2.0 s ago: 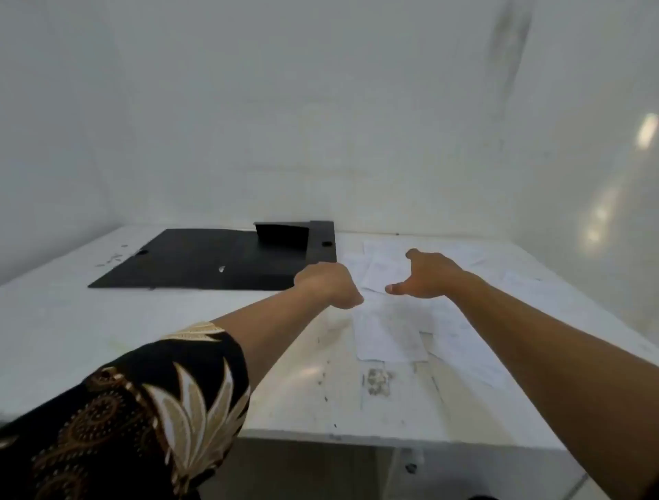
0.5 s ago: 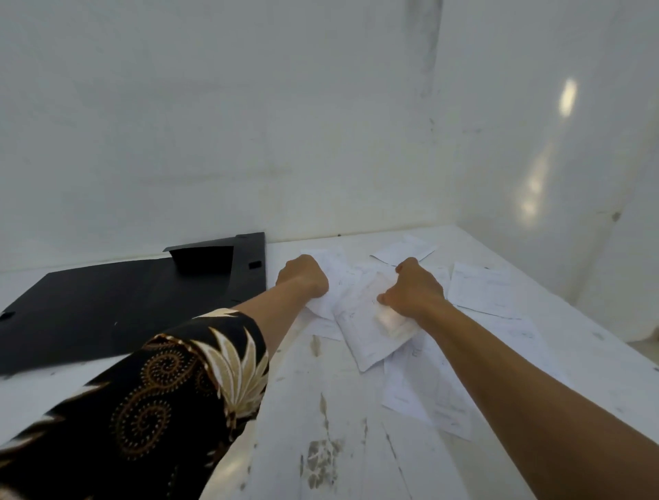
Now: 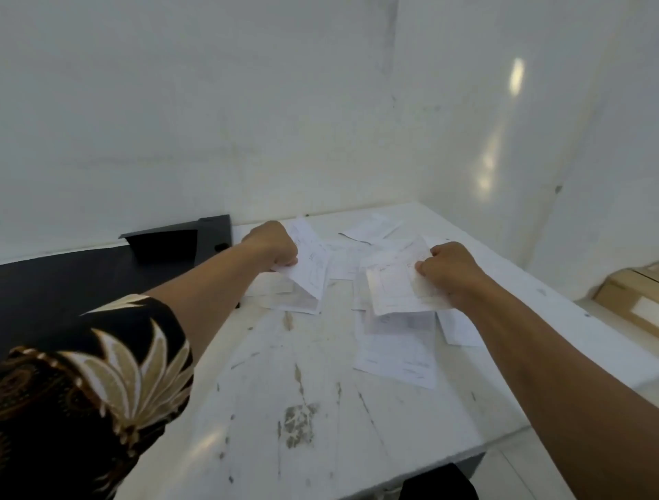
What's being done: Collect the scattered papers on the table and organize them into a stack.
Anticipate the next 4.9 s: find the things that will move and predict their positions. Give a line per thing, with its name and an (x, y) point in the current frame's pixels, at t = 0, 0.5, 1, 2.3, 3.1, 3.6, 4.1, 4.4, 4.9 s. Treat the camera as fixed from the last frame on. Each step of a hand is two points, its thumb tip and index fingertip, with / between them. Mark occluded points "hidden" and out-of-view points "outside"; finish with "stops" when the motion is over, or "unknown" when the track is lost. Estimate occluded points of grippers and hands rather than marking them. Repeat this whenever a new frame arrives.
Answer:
stack of white paper receipts: (308, 260) (393, 321) (406, 339) (283, 295) (314, 286) (332, 291) (299, 278) (303, 282) (298, 271)
bunch of white paper slips: (404, 283) (464, 313) (467, 305) (378, 308) (403, 314) (403, 315) (401, 315) (398, 316) (399, 280)
left hand: (287, 259)/(282, 254) (378, 308)/(365, 304) (410, 347)/(382, 320) (251, 282)/(248, 279) (296, 282)/(287, 278) (305, 295)/(308, 295) (269, 276)/(271, 279) (281, 286)/(270, 284) (275, 277)/(268, 273)
right hand: (425, 268)/(425, 275) (476, 296)/(492, 291) (484, 283)/(486, 280) (393, 289)/(392, 287) (410, 303)/(425, 300) (411, 301)/(420, 292) (409, 302)/(419, 294) (398, 304)/(412, 293) (397, 260)/(401, 252)

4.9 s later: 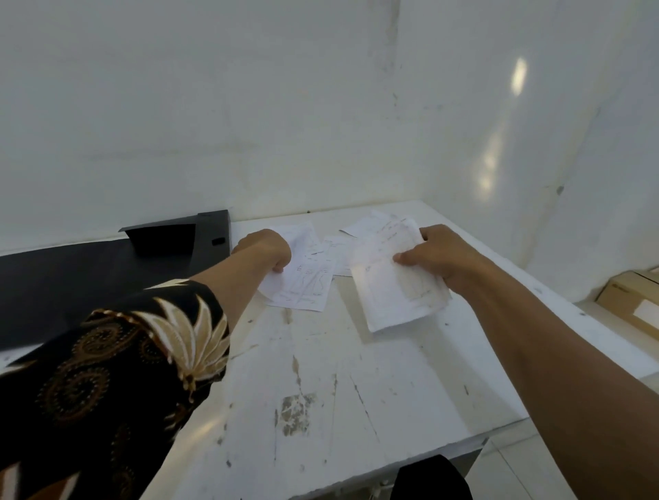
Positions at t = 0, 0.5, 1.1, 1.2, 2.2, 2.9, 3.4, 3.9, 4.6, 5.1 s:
stack of white paper receipts: (299, 266) (301, 242) (318, 287) (319, 287) (288, 283) (316, 244) (318, 247) (321, 246) (300, 221) (339, 259)
bunch of white paper slips: (396, 276) (395, 260) (419, 275) (416, 274) (417, 265) (393, 241) (370, 227) (376, 237) (395, 255) (389, 268)
left hand: (276, 272)/(269, 268) (290, 236)/(269, 210) (306, 292)/(287, 283) (306, 290)/(288, 279) (269, 262)/(264, 253) (291, 239)/(284, 238) (300, 241)/(299, 241) (307, 239)/(305, 238) (288, 222)/(280, 218) (330, 257)/(320, 255)
right hand: (395, 257)/(399, 248) (402, 246)/(412, 239) (432, 270)/(445, 266) (433, 269)/(448, 264) (428, 250)/(437, 250) (402, 230)/(408, 228) (383, 220)/(384, 220) (392, 229)/(393, 229) (408, 241)/(416, 244) (408, 260)/(412, 257)

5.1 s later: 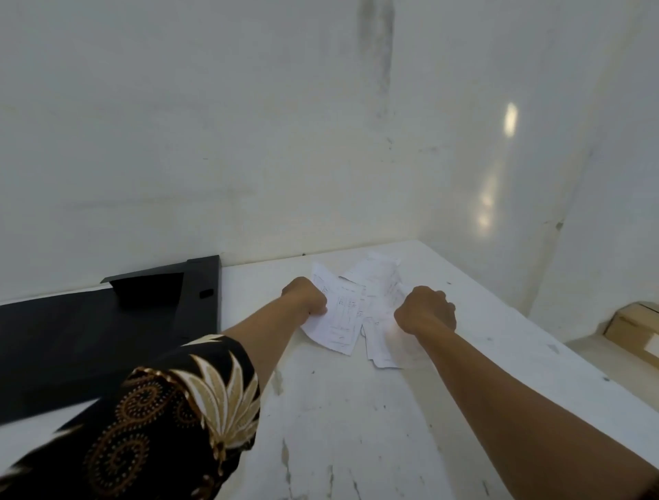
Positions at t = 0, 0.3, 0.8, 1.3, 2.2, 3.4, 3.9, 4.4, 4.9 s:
stack of white paper receipts: (336, 311) (344, 317) (326, 316) (301, 322) (287, 315) (283, 313) (289, 317) (290, 317) (286, 301)
bunch of white paper slips: (389, 322) (395, 326) (393, 325) (391, 321) (392, 323) (346, 283) (355, 273) (362, 265) (331, 256)
left hand: (325, 310)/(314, 308) (329, 311)/(318, 308) (307, 308)/(292, 298) (288, 323)/(281, 319) (279, 320)/(277, 304) (274, 317)/(276, 299) (279, 320)/(278, 304) (275, 320)/(279, 306) (267, 298)/(274, 290)
right hand: (409, 313)/(413, 309) (412, 318)/(415, 316) (408, 318)/(414, 315) (402, 322)/(410, 322) (396, 311)/(408, 306) (351, 281)/(359, 281) (354, 275)/(372, 266) (367, 253)/(373, 251) (340, 243)/(337, 240)

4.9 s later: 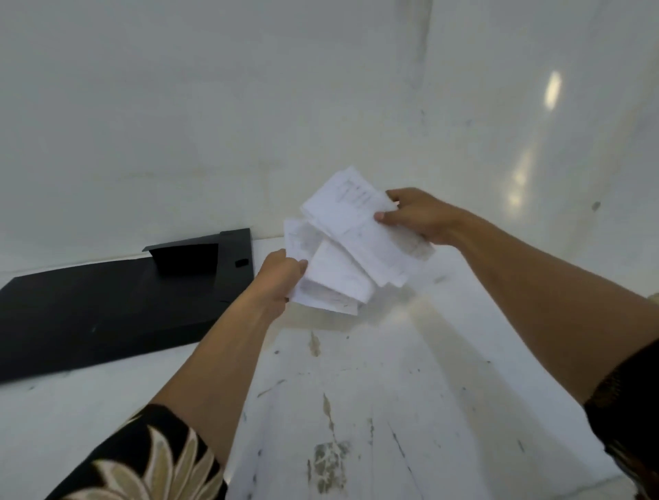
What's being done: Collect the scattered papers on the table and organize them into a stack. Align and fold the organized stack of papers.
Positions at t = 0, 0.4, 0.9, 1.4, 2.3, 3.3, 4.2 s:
stack of white paper receipts: (321, 270) (321, 273) (336, 248) (324, 252) (317, 272) (328, 281) (329, 300)
bunch of white paper slips: (366, 227) (352, 230) hidden hidden hidden hidden hidden
left hand: (304, 266)/(309, 260) (317, 277)/(313, 260) (323, 251)/(326, 262) (320, 266)/(310, 246) (313, 271)/(285, 248) (323, 265)/(304, 248) (302, 239)/(315, 255)
right hand: (375, 214)/(372, 211) (361, 218)/(362, 221) (371, 226)/(366, 225) (364, 228)/(360, 250) (337, 262)/(348, 248) (332, 262)/(350, 241) (342, 251)/(343, 257)

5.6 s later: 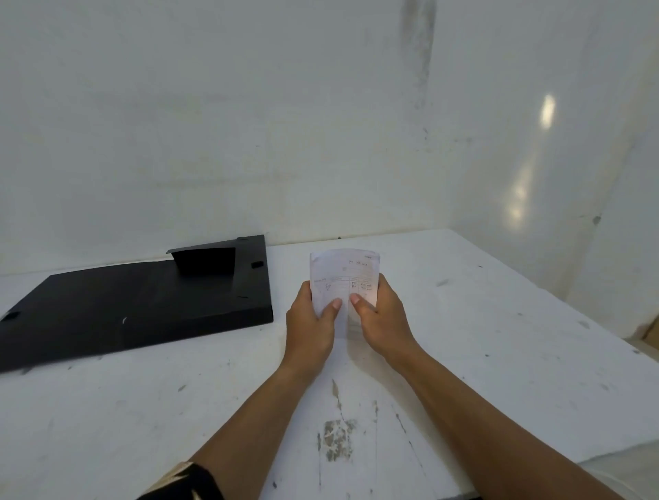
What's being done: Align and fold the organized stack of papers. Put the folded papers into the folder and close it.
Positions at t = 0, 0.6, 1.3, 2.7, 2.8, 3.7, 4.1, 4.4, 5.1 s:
stack of white paper receipts: (345, 289) (346, 285) (347, 294) (353, 320) (354, 321) (354, 331) (348, 340) (325, 327) (243, 322)
left hand: (336, 294)/(329, 280) (329, 282)/(332, 271) (337, 290)/(328, 272) (337, 307)/(325, 290) (336, 308)/(327, 293) (336, 335)/(330, 310) (313, 330)/(317, 306) (295, 290)/(300, 273) (233, 329)/(225, 300)
right hand: (357, 292)/(357, 278) (362, 286)/(361, 272) (349, 289)/(359, 270) (371, 306)/(373, 296) (368, 311)/(370, 300) (374, 326)/(368, 306) (376, 312)/(389, 273) (332, 298)/(327, 282) (261, 307)/(256, 289)

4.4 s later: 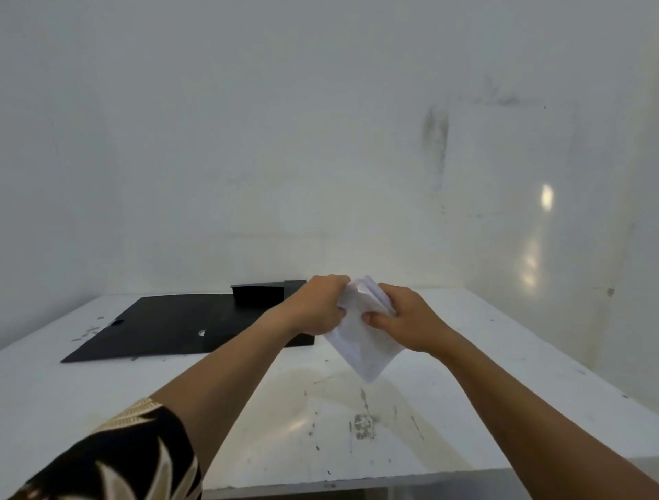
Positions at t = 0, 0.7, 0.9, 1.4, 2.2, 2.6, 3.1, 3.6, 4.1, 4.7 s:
black box folder: (206, 322) (206, 322) (206, 322) (211, 325) (219, 327) (222, 330) (228, 332) (227, 325) (260, 324) (270, 321)
stack of white paper receipts: (364, 328) (306, 325) (279, 295) (256, 304) (276, 294) (273, 307) (273, 307) (273, 307) (273, 307) hidden
left hand: (343, 305)/(347, 296) (295, 333)/(291, 313) (264, 305)/(260, 291) (242, 307)/(239, 307) (274, 315)/(273, 315) (192, 327)/(176, 325) (113, 337)/(77, 354) (152, 262)/(149, 261) (231, 257)/(240, 256) (299, 330)/(293, 309)
right hand: (368, 313)/(365, 303) (315, 320)/(312, 308) (295, 294)/(297, 286) (277, 312)/(296, 300) (279, 314)/(294, 303) (277, 312)/(294, 303) (279, 314)/(296, 304) (278, 314)/(296, 304) (277, 317)/(295, 310) (309, 300)/(307, 301)

